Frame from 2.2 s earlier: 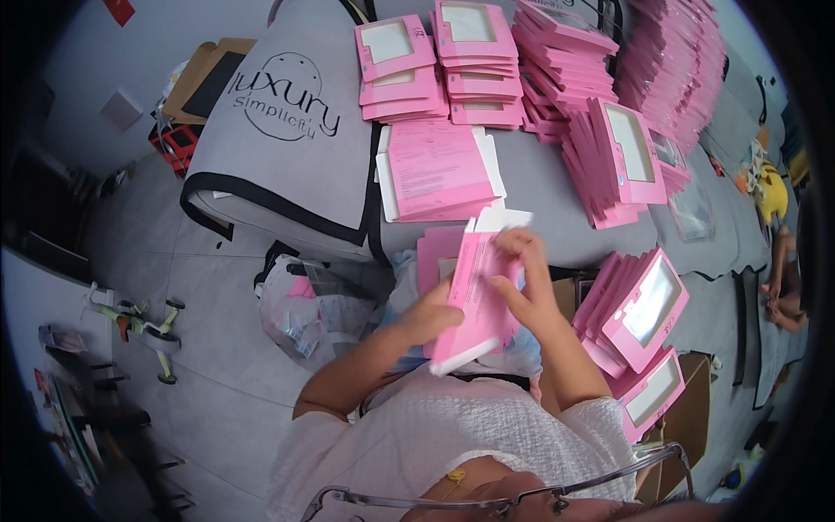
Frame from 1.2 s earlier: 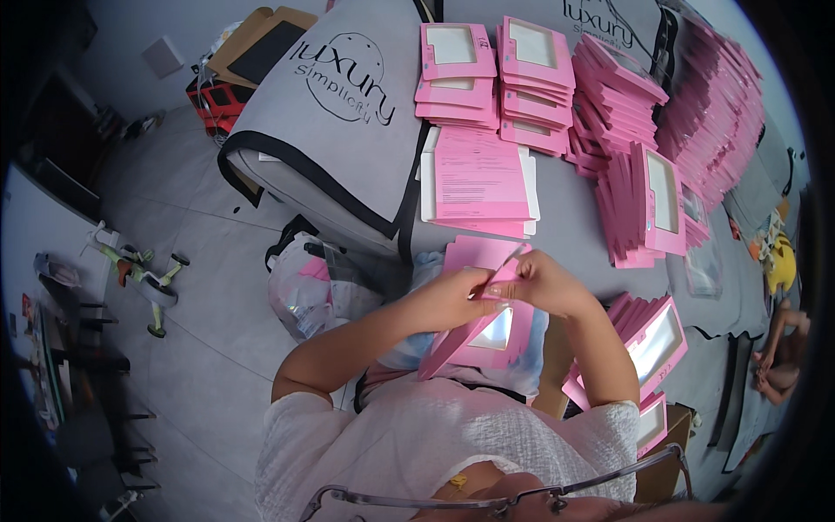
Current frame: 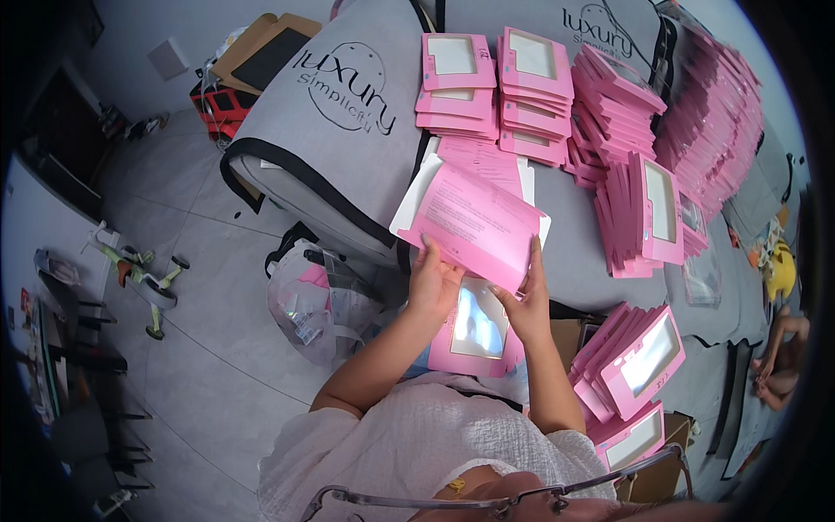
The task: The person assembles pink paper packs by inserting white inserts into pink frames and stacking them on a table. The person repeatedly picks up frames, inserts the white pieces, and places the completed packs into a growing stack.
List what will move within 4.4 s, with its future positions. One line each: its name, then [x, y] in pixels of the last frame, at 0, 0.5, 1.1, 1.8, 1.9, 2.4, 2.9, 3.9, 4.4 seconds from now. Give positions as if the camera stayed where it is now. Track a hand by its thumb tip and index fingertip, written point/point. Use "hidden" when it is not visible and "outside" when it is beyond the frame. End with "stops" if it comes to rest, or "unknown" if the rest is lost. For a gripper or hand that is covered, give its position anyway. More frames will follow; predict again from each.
pink window box: [472, 222] [496, 234] [502, 232] [496, 257] [485, 212] [480, 173] stops
pink window box: [478, 321] [478, 321] [478, 321] [478, 321] [478, 321] [500, 303] [502, 314] [511, 325] [515, 317]
left hand: [426, 233]/[441, 220] [453, 243]/[480, 235] [471, 256]/[483, 249] [460, 272]/[468, 267] [446, 237]/[458, 236] [461, 288]/[451, 261] [479, 327]/[478, 299] [515, 293]/[513, 273] [504, 277]/[509, 271]
right hand: [493, 285]/[537, 236] [484, 298]/[523, 244] [505, 287]/[535, 255] [566, 266]/[579, 245] [574, 283]/[586, 266] [528, 299]/[543, 285] [477, 332]/[471, 287] [503, 284]/[506, 294] [494, 253]/[502, 266]

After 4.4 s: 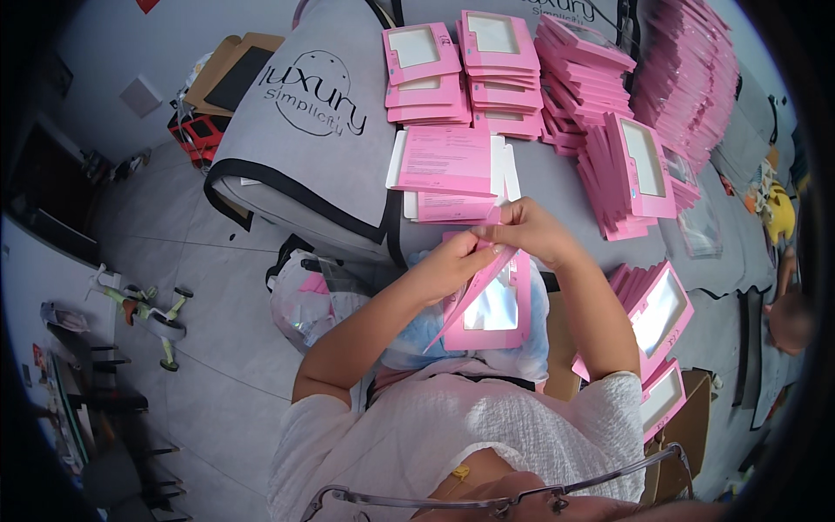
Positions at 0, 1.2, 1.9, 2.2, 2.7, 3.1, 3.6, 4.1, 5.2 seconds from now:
pink window box: [475, 284] [488, 234] [497, 225] [464, 175] [460, 183] [472, 213] [469, 277] [461, 240] [454, 155]
pink window box: [492, 303] [492, 303] [492, 303] [492, 303] [492, 303] [492, 303] [492, 303] [492, 303] [492, 285]
left hand: [493, 256]/[498, 249] [485, 294]/[486, 235] [485, 234]/[489, 227] [413, 189]/[426, 171] [425, 205]/[441, 183] [445, 223]/[454, 215] [442, 291]/[450, 285] [424, 270]/[431, 256] [475, 293]/[483, 295]
right hand: [479, 233]/[489, 245] [511, 291]/[499, 269] [528, 193]/[537, 179] [512, 259]/[548, 229] [487, 250]/[540, 203] [470, 264]/[465, 229] [473, 261]/[470, 237] [563, 254]/[573, 237] [503, 269]/[518, 248]

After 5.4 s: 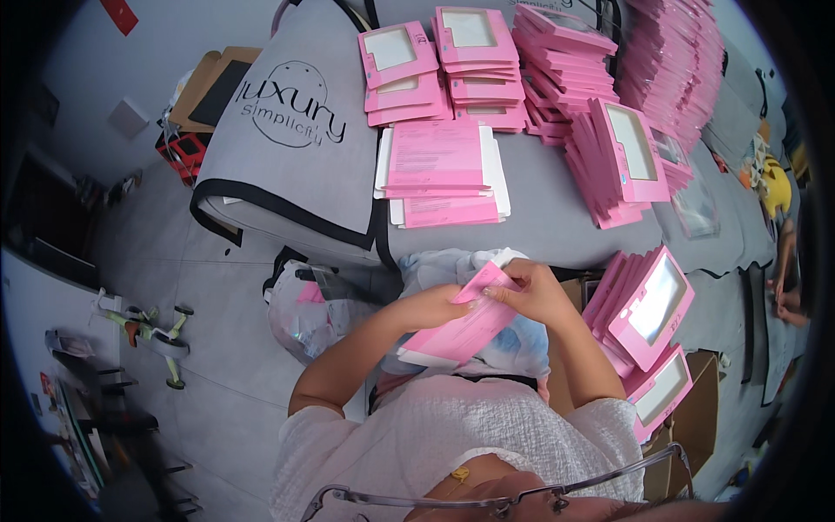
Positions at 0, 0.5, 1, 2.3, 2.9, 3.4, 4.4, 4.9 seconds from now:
pink window box: [462, 317] [479, 304] [484, 290] [465, 251] [466, 255] [472, 305] [408, 292] [415, 286]
left hand: [475, 312]/[479, 307] [502, 290]/[501, 268] [494, 278]/[504, 269] [432, 270]/[442, 259] [451, 280]/[463, 273] [453, 322]/[461, 321] [415, 247]/[446, 239] [430, 240]/[457, 235]
right hand: [490, 289]/[501, 286] [500, 275]/[493, 276] [485, 267]/[494, 267] [485, 305]/[518, 265] [483, 304]/[518, 261] [477, 305]/[474, 279] [510, 302]/[495, 283] [482, 300]/[476, 289]

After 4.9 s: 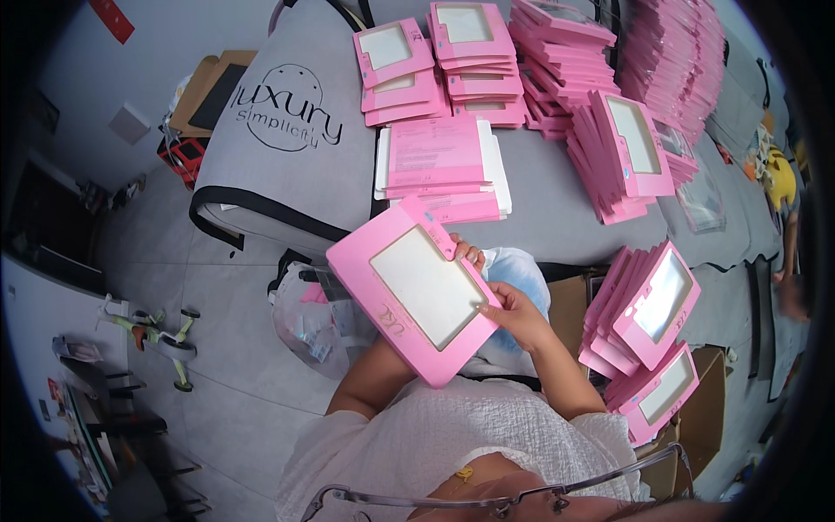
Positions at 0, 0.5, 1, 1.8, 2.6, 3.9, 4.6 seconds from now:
pink window box: [416, 287] [435, 226] [436, 289] hidden hidden hidden hidden
stack of flat pink boxes: [442, 170] [442, 170] [442, 170] [442, 170] [440, 171] [444, 156] [431, 301]
left hand: [431, 239]/[458, 235] [380, 265]/[404, 246] [423, 311]/[424, 295] [392, 287]/[409, 275] [411, 322]/[411, 308] [415, 320]/[412, 305] [361, 337]/[395, 308]
right hand: [485, 300]/[479, 289] [494, 201]/[490, 196] [459, 190]/[437, 156] [502, 251]/[491, 237] [465, 193]/[440, 165] [460, 175]/[446, 154] [464, 281]/[463, 248]

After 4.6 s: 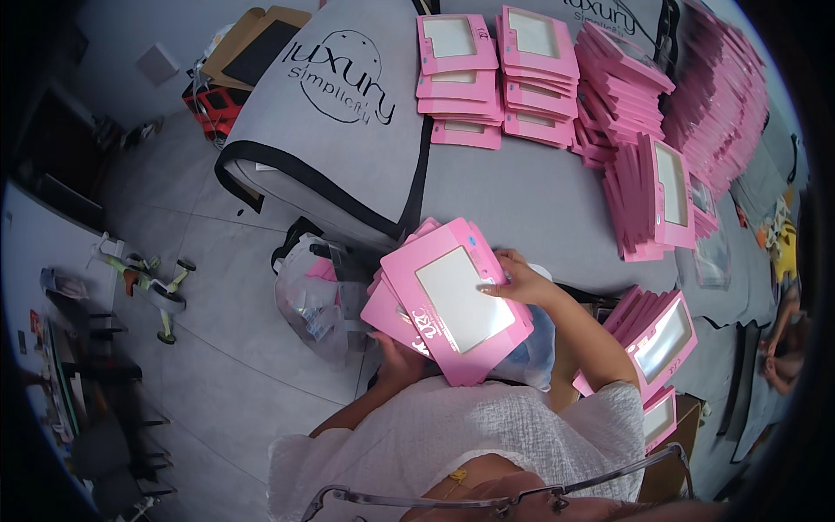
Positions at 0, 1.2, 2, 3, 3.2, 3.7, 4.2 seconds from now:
stack of flat pink boxes: [450, 303] [493, 253] [507, 297] [527, 298] [536, 298] [528, 260] [528, 260]
pink window box: [458, 300] [481, 251] [484, 309] [498, 316] [502, 319] [495, 312] [498, 330]
left hand: [372, 327]/[408, 302] [454, 227]/[472, 218] [480, 242]/[465, 201] [465, 307]/[455, 281] [460, 301]/[464, 284] [457, 286]/[452, 253] [459, 287]/[457, 271]
right hand: [484, 288]/[488, 255] [601, 241]/[613, 213] [510, 338]/[536, 311] [553, 315]/[547, 292] [567, 311]/[554, 282] [543, 309]/[569, 268] [553, 299]/[552, 297]

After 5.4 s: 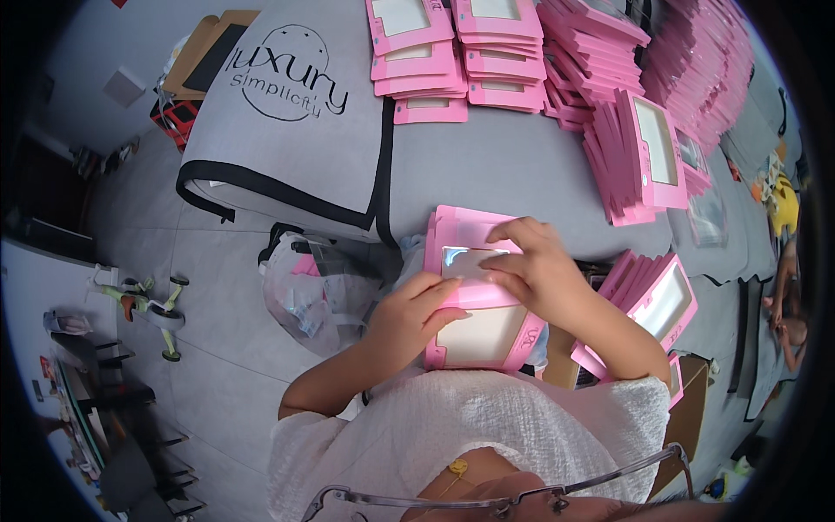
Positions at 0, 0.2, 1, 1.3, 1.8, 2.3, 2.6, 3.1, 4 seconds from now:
pink window box: [480, 329] [479, 331] [492, 339] [493, 330] [489, 342] [490, 349] [490, 347] [479, 321] [544, 146]
pink window box: [474, 260] [474, 260] [474, 260] [474, 260] [474, 260] [474, 260] [474, 260] [474, 260] [481, 305]
left hand: [460, 317]/[459, 283] [456, 316]/[456, 294] [466, 316]/[461, 305] [457, 315]/[455, 309] [461, 325]/[463, 288] [466, 331]/[468, 304] [449, 327]/[448, 306] [431, 292]/[430, 266] [444, 285]/[429, 259]
right hand: [495, 278]/[488, 255] [514, 327]/[514, 284] [516, 319]/[512, 276] [486, 312]/[476, 283] [490, 307]/[487, 304] [482, 317]/[497, 315] [549, 319]/[548, 312] [545, 304]/[546, 259] [525, 284]/[536, 254]

